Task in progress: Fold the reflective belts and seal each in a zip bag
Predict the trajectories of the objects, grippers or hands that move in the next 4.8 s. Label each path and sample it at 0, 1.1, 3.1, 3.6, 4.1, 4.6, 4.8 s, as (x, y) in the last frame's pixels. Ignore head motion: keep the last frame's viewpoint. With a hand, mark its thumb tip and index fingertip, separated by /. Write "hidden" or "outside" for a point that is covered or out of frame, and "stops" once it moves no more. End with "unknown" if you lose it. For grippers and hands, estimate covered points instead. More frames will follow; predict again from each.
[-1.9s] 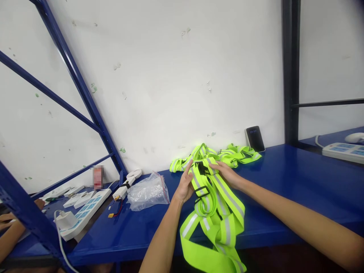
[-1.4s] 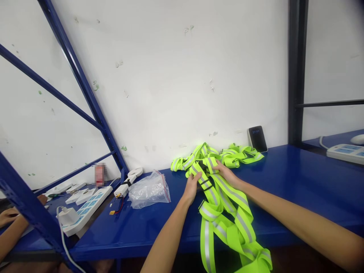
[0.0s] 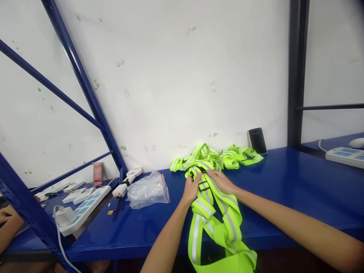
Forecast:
neon yellow reflective belt: (216, 215) (217, 211) (230, 207) (223, 215) (224, 220) (223, 215) (218, 197)
left hand: (202, 173)/(204, 173) (198, 179)/(201, 170) (186, 168)/(184, 162) (200, 173)/(199, 173) (208, 177)/(207, 175) (209, 185)/(206, 167) (211, 180)/(203, 163)
right hand: (206, 170)/(207, 181) (210, 166)/(214, 173) unknown

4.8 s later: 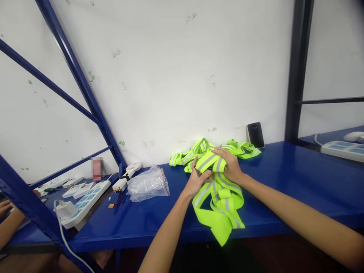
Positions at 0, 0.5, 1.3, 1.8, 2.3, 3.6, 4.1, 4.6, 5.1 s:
neon yellow reflective belt: (217, 190) (211, 193) (206, 203) (210, 190) (211, 183) (203, 176) (204, 175) (203, 174) (204, 171)
left hand: (210, 173)/(202, 157) (198, 166)/(196, 159) (205, 168)/(199, 156) (191, 168)/(196, 164) (203, 169)/(194, 156) (202, 171)/(196, 162) (201, 167)/(194, 159) (199, 165)/(197, 162) (197, 163)/(196, 160)
right hand: (217, 164)/(211, 152) (211, 169)/(200, 156) (203, 174)/(200, 168) (207, 165)/(204, 164) (209, 162)/(207, 157) (209, 166)/(206, 155) (208, 170)/(208, 153) (206, 172)/(203, 160) (208, 169)/(203, 162)

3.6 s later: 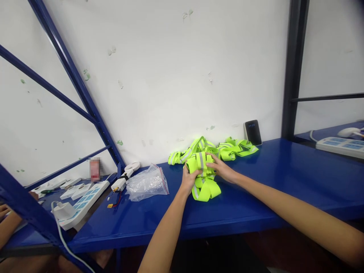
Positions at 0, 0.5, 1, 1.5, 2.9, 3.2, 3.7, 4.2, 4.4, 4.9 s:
neon yellow reflective belt: (202, 174) (202, 173) (202, 172) (202, 169) (206, 168) (208, 169) (205, 169) (198, 174) (197, 176) (205, 166)
clear zip bag: (147, 182) (147, 182) (147, 182) (147, 182) (147, 182) (147, 182) (147, 182) (147, 182) (155, 181) (181, 168)
left hand: (200, 169)/(194, 161) (200, 166)/(192, 158) (197, 164)/(195, 160) (195, 162)/(194, 158) (209, 174)/(201, 160) (209, 175)/(203, 161) (206, 174)/(200, 160) (166, 197)/(158, 167) (173, 191)/(166, 167) (200, 174)/(192, 155)
right hand: (207, 164)/(204, 154) (206, 168)/(206, 151) (205, 170)/(201, 158) (207, 167)/(201, 160) (210, 179)/(203, 154) (212, 176)/(202, 157) (205, 178)/(201, 158) (199, 183)/(195, 164) (196, 184)/(192, 166) (205, 172)/(203, 155)

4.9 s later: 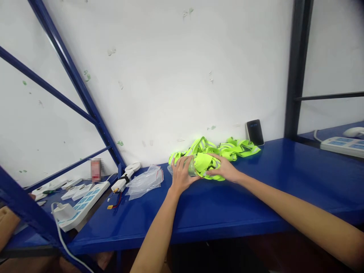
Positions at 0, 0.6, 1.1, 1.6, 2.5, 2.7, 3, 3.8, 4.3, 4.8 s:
neon yellow reflective belt: (206, 166) (206, 170) (206, 173) (206, 173) (205, 172) (205, 173) (208, 174) (202, 179) stops
clear zip bag: (182, 168) (180, 173) (181, 174) (181, 174) (182, 173) (183, 173) (186, 173) (197, 179) stops
left hand: (201, 174)/(193, 155) (203, 181)/(194, 159) (208, 188)/(201, 162) (209, 186)/(199, 163) (209, 189)/(200, 164) (212, 188)/(202, 164) (215, 187)/(206, 164) (197, 168)/(198, 166) (190, 165)/(193, 167) (195, 167)/(202, 167)
right hand: (206, 172)/(204, 155) (208, 178)/(203, 161) (207, 183)/(201, 164) (205, 181)/(201, 167) (203, 176)/(200, 166) (203, 178)/(199, 159) (206, 181)/(199, 170) (204, 182)/(196, 166) (213, 177)/(202, 163) (207, 180)/(200, 168)

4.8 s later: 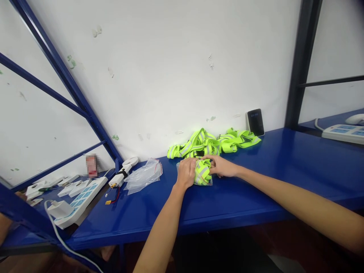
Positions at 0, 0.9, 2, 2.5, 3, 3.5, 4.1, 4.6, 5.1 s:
neon yellow reflective belt: (202, 171) (193, 171) (189, 185) (190, 185) (191, 186) (193, 186) (194, 186) (192, 185) (192, 184)
clear zip bag: (197, 172) (196, 171) (192, 182) (192, 181) (194, 183) (195, 183) (197, 183) (194, 181) (194, 181)
left hand: (195, 160)/(201, 160) (192, 158)/(197, 159) (196, 163)/(192, 168) (193, 159)/(192, 164) (195, 159)/(195, 165) (197, 159)/(196, 165) (199, 161)/(199, 165) (199, 164)/(200, 165) (196, 162)/(197, 162)
right hand: (207, 173)/(200, 161) (202, 161)/(207, 166) (201, 167)/(201, 169) (199, 171)/(201, 172) (199, 166)/(200, 169) (199, 166)/(202, 170) (202, 167)/(207, 172) stops

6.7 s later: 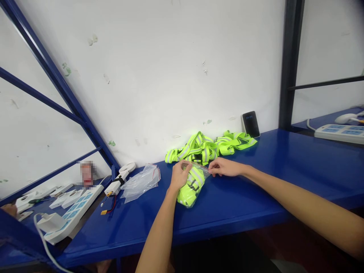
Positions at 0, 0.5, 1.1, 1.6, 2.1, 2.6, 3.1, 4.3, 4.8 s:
neon yellow reflective belt: (191, 187) (194, 188) (196, 189) (195, 188) (139, 148) (144, 166) stops
clear zip bag: (192, 184) (196, 185) (197, 186) (196, 185) (142, 147) (145, 165) stops
neon yellow reflective belt: (199, 149) (199, 149) (199, 149) (199, 149) (199, 149) (199, 149) (198, 152) (205, 161) (183, 164)
clear zip bag: (142, 181) (142, 181) (142, 181) (142, 181) (135, 182) (136, 186) (144, 178) (161, 178) (161, 178)
left hand: (191, 164)/(192, 164) (196, 165)/(197, 167) (197, 164)/(199, 168) (184, 161)/(188, 162) (157, 174)/(154, 166) (156, 176)/(153, 171) (156, 168)/(159, 161) (199, 171)/(197, 159) unknown
right hand: (208, 173)/(212, 176) (203, 168)/(204, 173) (200, 167)/(202, 173) (200, 171)/(202, 177) (168, 137)/(169, 140) (204, 142)/(201, 137) (205, 157)/(208, 153) (207, 154)/(205, 157) (209, 152)/(208, 148)

